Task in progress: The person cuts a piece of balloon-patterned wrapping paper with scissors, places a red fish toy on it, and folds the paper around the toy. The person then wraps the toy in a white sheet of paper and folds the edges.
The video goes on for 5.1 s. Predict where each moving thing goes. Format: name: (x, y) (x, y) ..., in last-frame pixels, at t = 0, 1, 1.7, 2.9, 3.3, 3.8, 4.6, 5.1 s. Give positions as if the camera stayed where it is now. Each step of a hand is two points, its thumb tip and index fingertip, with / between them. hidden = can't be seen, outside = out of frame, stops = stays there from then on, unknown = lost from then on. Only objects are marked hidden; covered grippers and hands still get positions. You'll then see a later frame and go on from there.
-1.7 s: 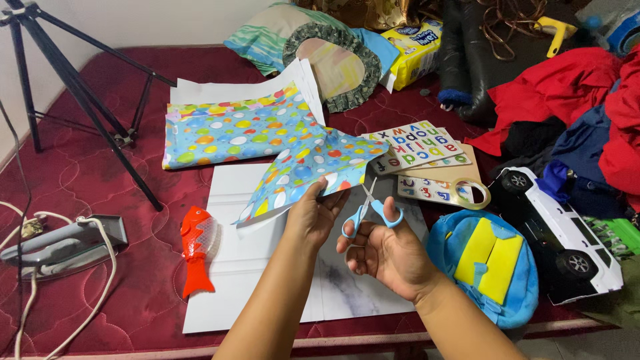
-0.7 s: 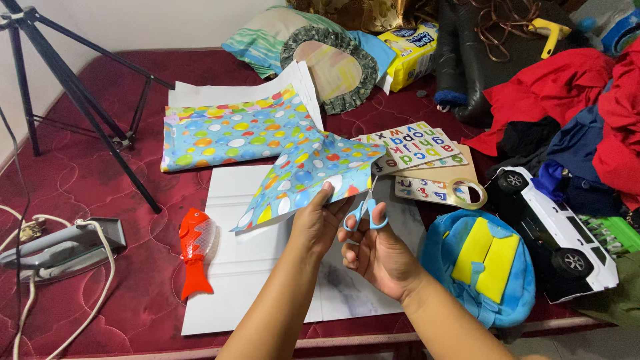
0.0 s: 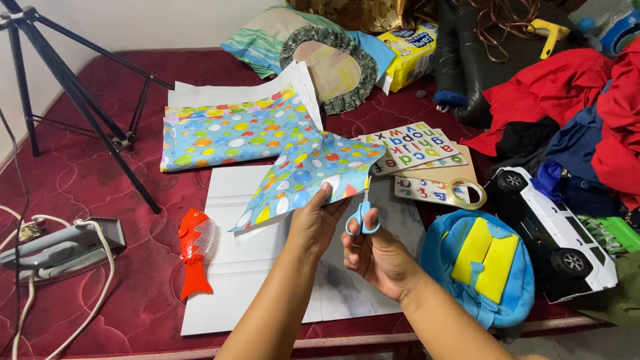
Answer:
small light-blue scissors: (365, 208) (380, 217) (376, 239) (367, 235) (367, 236) (368, 233) (407, 263) (429, 269)
balloon-patterned wrapping paper sheet with white back: (312, 175) (313, 180) (302, 190) (301, 192) (300, 194) (300, 194) (285, 196) (286, 185)
left hand: (326, 185)/(329, 177) (339, 199)/(337, 186) (325, 227)/(324, 219) (348, 228)/(356, 238) (350, 230)/(358, 237) (350, 231)/(355, 240) (287, 245)/(291, 243) (286, 223)/(273, 214)
right hand: (377, 210)/(355, 233) (397, 214)/(368, 240) (392, 233)/(373, 262) (383, 234)/(359, 258) (383, 234)/(363, 260) (384, 230)/(361, 257) (405, 267)/(414, 284) (434, 250)/(446, 238)

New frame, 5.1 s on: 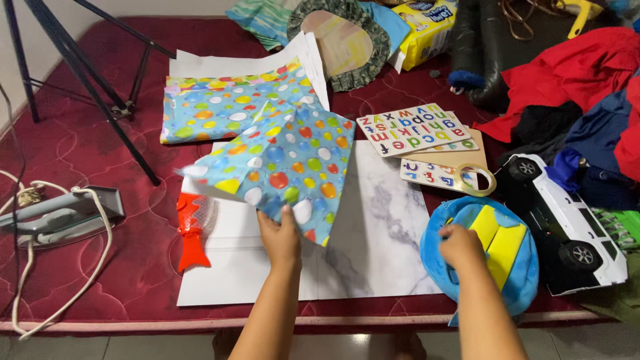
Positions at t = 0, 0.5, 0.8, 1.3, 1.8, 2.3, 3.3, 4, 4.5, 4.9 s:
small light-blue scissors: (430, 258) (469, 270) stops
balloon-patterned wrapping paper sheet with white back: (288, 168) (276, 172) (274, 213) (262, 217) (267, 204) (273, 193) (239, 246) (222, 232) (219, 237) (215, 237)
left hand: (287, 207)/(274, 197) (261, 185)/(191, 165) (258, 192)/(263, 184) (223, 182)/(229, 178) (251, 188)/(251, 183) (213, 175)/(219, 169) (326, 207)/(303, 191) (316, 191)/(322, 182) (310, 187)/(321, 182) (295, 179)/(306, 175)
right hand: (437, 239)/(449, 228) (311, 207)/(309, 196) (275, 195)/(279, 184) (283, 186)/(284, 176) (281, 184)/(281, 179) (364, 176)/(364, 171) (374, 167)/(375, 161) (344, 188)/(341, 180) (388, 173)/(389, 166) (407, 171)/(407, 168)

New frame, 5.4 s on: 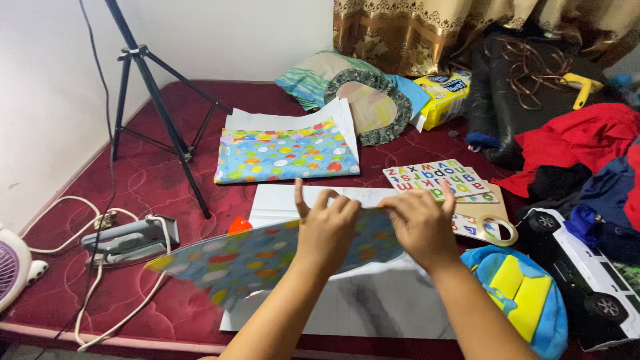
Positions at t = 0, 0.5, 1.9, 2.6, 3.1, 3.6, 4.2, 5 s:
balloon-patterned wrapping paper sheet with white back: (288, 250) (355, 228) (360, 264) (354, 234) (350, 196) (360, 202) (353, 262) (348, 257)
left hand: (349, 211)/(352, 208) (256, 195)/(253, 185) (348, 216)/(347, 177) (310, 185)/(315, 175) (283, 168)/(290, 154) (262, 125)/(287, 109) (311, 180)/(307, 182) (316, 193)/(308, 201)
right hand: (388, 214)/(385, 206) (455, 193)/(456, 185) (355, 193)/(352, 171) (384, 198)/(381, 176) (425, 167)/(408, 150) (464, 130)/(453, 103) (395, 191)/(395, 183) (367, 193)/(372, 197)

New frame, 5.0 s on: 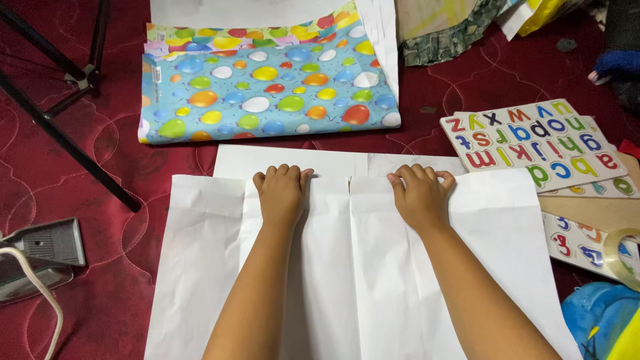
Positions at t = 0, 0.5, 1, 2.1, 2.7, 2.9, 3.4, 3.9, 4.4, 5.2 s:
balloon-patterned wrapping paper sheet with white back: (355, 275) (354, 281) (354, 280) (354, 293) (357, 301) (357, 303) (357, 304) (357, 305) (347, 308) (345, 303)
left hand: (310, 171)/(296, 181) (308, 174)/(296, 185) (307, 172)/(294, 183) (336, 244)/(325, 215) (335, 242)/(320, 215) (333, 242)/(317, 215) (334, 242)/(317, 215) (332, 241)/(313, 215) (342, 281)/(330, 244) (353, 351)/(350, 279)
right hand: (390, 176)/(397, 181) (390, 180)/(396, 185) (391, 179)/(396, 183) (361, 244)/(368, 214) (363, 245)/(371, 216) (363, 244)/(373, 216) (363, 244)/(375, 216) (366, 244)/(379, 218) (363, 283)/(378, 243) (370, 271)/(366, 241)

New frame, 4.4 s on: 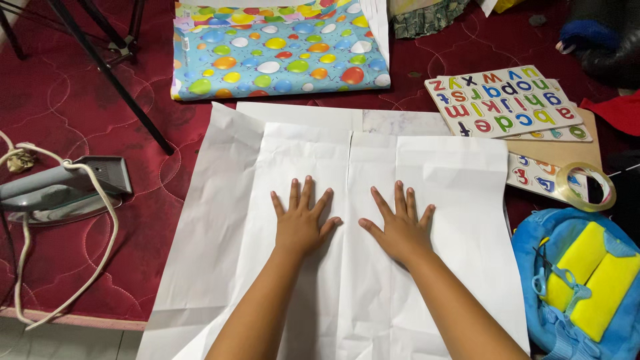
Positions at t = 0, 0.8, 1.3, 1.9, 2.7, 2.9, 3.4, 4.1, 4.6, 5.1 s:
balloon-patterned wrapping paper sheet with white back: (345, 245) (342, 243) (342, 242) (340, 242) outside outside outside outside outside outside
left hand: (340, 221)/(329, 189) (349, 278)/(347, 219) (354, 286)/(338, 236) outside/(335, 316) (355, 223)/(353, 217) (379, 214)/(379, 216) (371, 201)/(369, 206) (367, 172)/(322, 186) (364, 164)/(318, 175) (390, 226)/(368, 199)
right hand: (359, 223)/(374, 189) (366, 213)/(363, 188) (366, 252)/(368, 217) (378, 243)/(383, 208) (397, 254)/(398, 229) (411, 242)/(413, 218) (410, 230)/(420, 213) (429, 223)/(444, 208) (433, 230)/(443, 212) (429, 242)/(440, 218)

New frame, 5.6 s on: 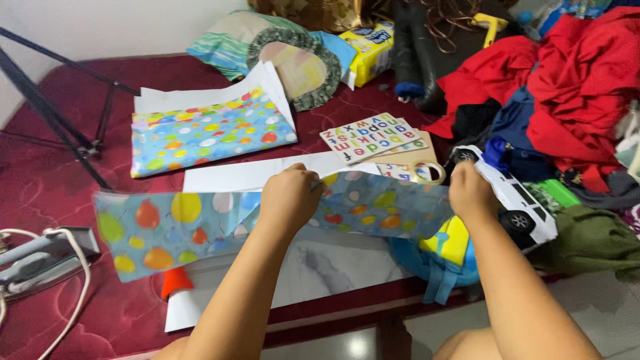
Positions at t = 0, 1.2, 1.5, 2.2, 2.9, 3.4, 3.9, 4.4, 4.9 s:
small light-blue scissors: hidden hidden (400, 169) (344, 164) (333, 168) (318, 172) (339, 188) (380, 211) (363, 210)
balloon-patterned wrapping paper sheet with white back: (325, 205) (291, 176) (287, 177) (276, 217) (276, 217) (276, 217) (283, 221) (287, 219) (265, 229)
left hand: (323, 186)/(318, 188) (226, 208)/(229, 209) (248, 231)/(231, 236) (318, 164)/(325, 165) (308, 169)/(320, 170) (285, 211)/(276, 217) (233, 257)/(227, 266) (228, 242)/(226, 251) (170, 244)/(171, 244)
right hand: (458, 170)/(457, 173) (413, 207)/(419, 209) (406, 172)/(399, 177) (372, 190)/(376, 194) (343, 191)/(343, 186) (323, 190)/(325, 182) (334, 199)/(339, 197) (372, 222)/(388, 216) (353, 220)/(362, 223)

